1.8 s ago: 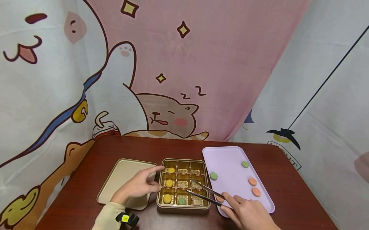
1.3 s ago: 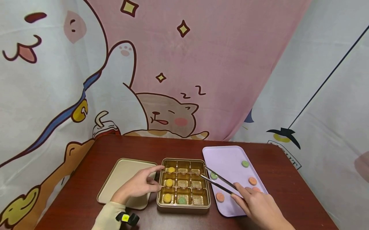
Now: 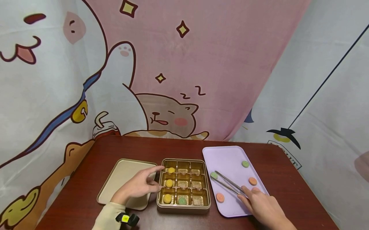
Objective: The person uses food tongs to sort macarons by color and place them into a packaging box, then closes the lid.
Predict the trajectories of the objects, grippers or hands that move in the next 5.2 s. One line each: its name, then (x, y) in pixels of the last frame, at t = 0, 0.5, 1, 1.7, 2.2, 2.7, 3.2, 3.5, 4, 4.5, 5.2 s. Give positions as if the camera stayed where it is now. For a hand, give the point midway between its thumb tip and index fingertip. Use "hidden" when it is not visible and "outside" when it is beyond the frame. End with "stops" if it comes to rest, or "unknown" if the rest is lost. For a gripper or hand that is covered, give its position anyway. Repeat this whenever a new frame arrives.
metal food tongs: (230, 184) (230, 184) (230, 184) (232, 181) (231, 178) (222, 182) (211, 184) (204, 186) (203, 186) (203, 186) (210, 180)
green macaron: (214, 175) (214, 174) (214, 174) (216, 170) (214, 166) (204, 171) (193, 174) (186, 178) (183, 182) stops
right hand: (244, 196) (243, 196) (243, 196) (245, 194) (245, 190) (235, 192) (226, 195) (220, 196) (218, 195) (219, 195) (225, 189)

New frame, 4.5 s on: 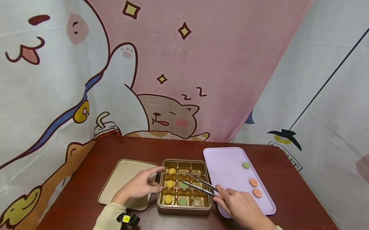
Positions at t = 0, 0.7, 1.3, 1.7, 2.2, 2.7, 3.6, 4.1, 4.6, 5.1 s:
metal food tongs: (204, 187) (211, 181) (226, 174) (236, 172) (251, 172) (258, 174) (258, 176) (256, 175) (253, 171) (238, 170)
green macaron: (246, 165) (246, 165) (246, 165) (246, 165) (246, 165) (246, 165) (245, 165) (244, 164) (240, 159) (224, 160)
right hand: (219, 196) (225, 190) (240, 184) (251, 184) (265, 183) (272, 184) (270, 187) (270, 185) (266, 182) (252, 183)

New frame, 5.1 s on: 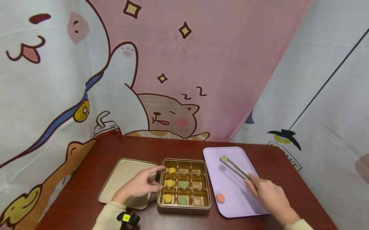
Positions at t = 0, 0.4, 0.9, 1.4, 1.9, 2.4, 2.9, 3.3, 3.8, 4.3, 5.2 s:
metal food tongs: (238, 170) (223, 171) (205, 171) (203, 170) (203, 170) (208, 172) (223, 177) (234, 182) (238, 194) (239, 205) (239, 204)
green macaron: (224, 159) (209, 159) (190, 162) (185, 170) stops
right hand: (251, 183) (237, 182) (219, 181) (218, 179) (218, 179) (223, 181) (238, 187) (249, 193) (255, 206) (255, 218) (255, 218)

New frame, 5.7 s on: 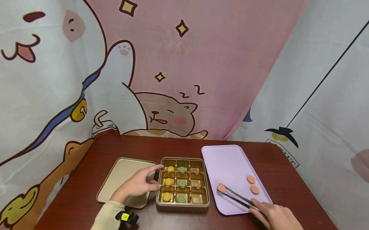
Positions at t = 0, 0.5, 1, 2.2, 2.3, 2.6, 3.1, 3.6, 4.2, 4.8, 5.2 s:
metal food tongs: (239, 199) (238, 191) (230, 189) (220, 197) (220, 197) (220, 197) (227, 197) (236, 195) (256, 197) (272, 201) (272, 201)
pink macaron: (221, 188) (219, 180) (211, 178) (199, 198) (196, 198) stops
right hand: (254, 211) (255, 204) (247, 201) (236, 205) (236, 205) (236, 205) (242, 206) (253, 207) (273, 209) (291, 213) (292, 216)

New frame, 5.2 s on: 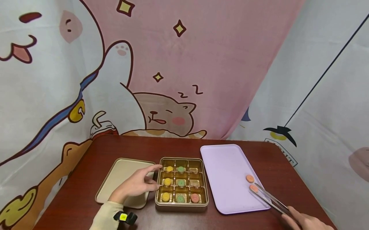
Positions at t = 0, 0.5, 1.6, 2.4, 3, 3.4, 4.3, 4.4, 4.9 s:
metal food tongs: (271, 200) (269, 200) (268, 200) (260, 189) (241, 184) (226, 183) (216, 184) stops
pink macaron: (254, 188) (252, 188) (252, 186) (243, 176) (224, 172) (209, 171) (198, 175) (197, 176) (195, 184)
right hand: (290, 215) (283, 217) (284, 216) (276, 202) (257, 195) (242, 194) (232, 194) stops

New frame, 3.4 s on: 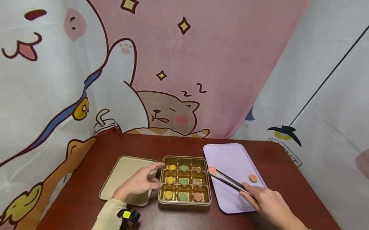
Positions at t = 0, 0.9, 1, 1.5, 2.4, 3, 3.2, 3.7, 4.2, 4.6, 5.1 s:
metal food tongs: (229, 182) (219, 183) (218, 184) (219, 183) (231, 181) (252, 182) (258, 183) (266, 186) (268, 188) stops
pink macaron: (212, 171) (201, 174) (200, 176) (198, 183) stops
right hand: (246, 194) (235, 193) (234, 193) (235, 191) (247, 192) (270, 195) (275, 197) (281, 201) (282, 203) stops

